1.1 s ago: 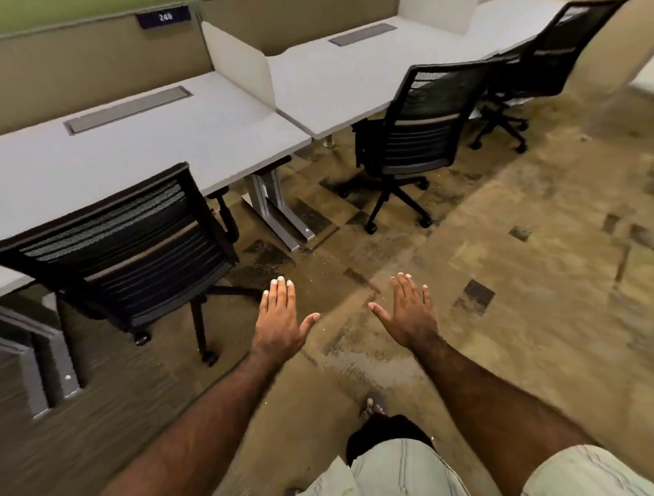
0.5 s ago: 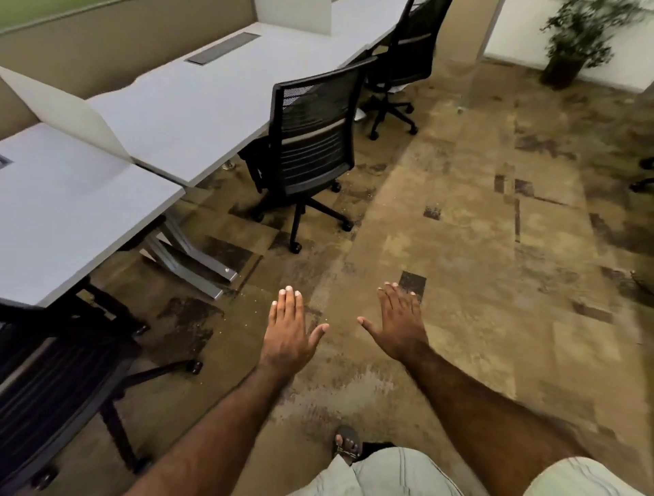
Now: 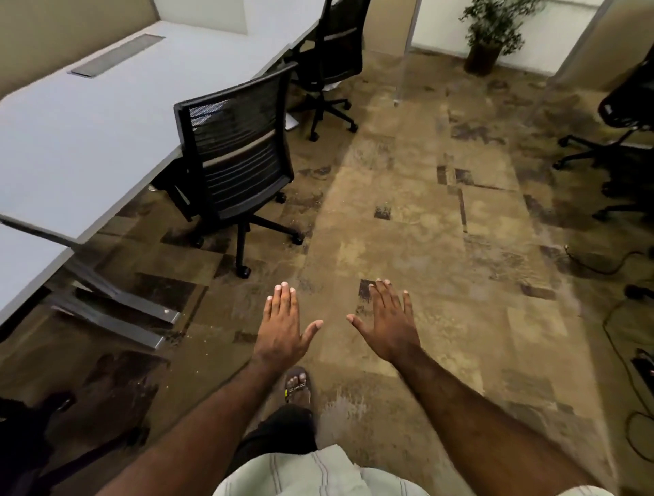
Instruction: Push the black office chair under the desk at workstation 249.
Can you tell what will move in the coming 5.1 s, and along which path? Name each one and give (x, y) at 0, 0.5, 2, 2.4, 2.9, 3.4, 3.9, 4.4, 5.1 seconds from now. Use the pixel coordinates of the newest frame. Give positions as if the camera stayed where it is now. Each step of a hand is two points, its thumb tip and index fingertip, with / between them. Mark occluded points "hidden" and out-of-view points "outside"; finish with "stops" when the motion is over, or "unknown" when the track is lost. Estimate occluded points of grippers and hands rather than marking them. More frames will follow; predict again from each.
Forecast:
black mesh-back office chair: (235, 169) (235, 169) (245, 166) (246, 165) (256, 159) (257, 158) (246, 154) (231, 152) (234, 145)
left hand: (319, 320)/(290, 288) (325, 215)/(304, 194) (223, 89)/(202, 87) (233, 88)/(218, 92) (264, 82)/(246, 88) (272, 78)/(255, 81) (255, 74)/(239, 78) (237, 75)/(217, 75) (258, 72)/(230, 66)
right hand: (351, 313)/(375, 283) (337, 213)/(357, 193) (267, 73)/(267, 56) (272, 70)/(270, 56) (291, 59)/(281, 50) (291, 51)/(277, 44) (275, 48)/(261, 46) (256, 48)/(244, 46) (270, 55)/(262, 42)

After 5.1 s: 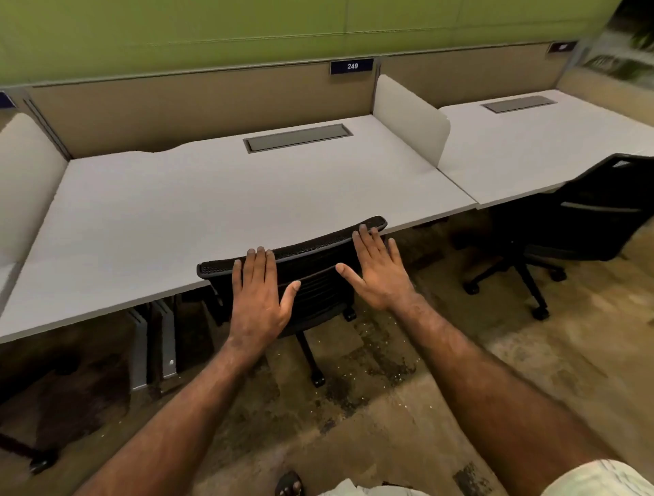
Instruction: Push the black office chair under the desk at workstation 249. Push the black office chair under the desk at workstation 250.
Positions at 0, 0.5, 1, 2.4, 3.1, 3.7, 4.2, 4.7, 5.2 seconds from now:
black mesh-back office chair: (305, 286) (274, 294) stops
black mesh-back office chair: (572, 220) (572, 220) (572, 220) (572, 220) (572, 220) (578, 223) (572, 231) (582, 230) (573, 220)
left hand: (297, 285)/(268, 254) (418, 330)/(399, 292) (591, 401)/(567, 354) outside outside outside outside outside outside
right hand: (343, 266)/(361, 233) (443, 347)/(469, 320) (629, 442)/outside outside outside outside outside outside outside

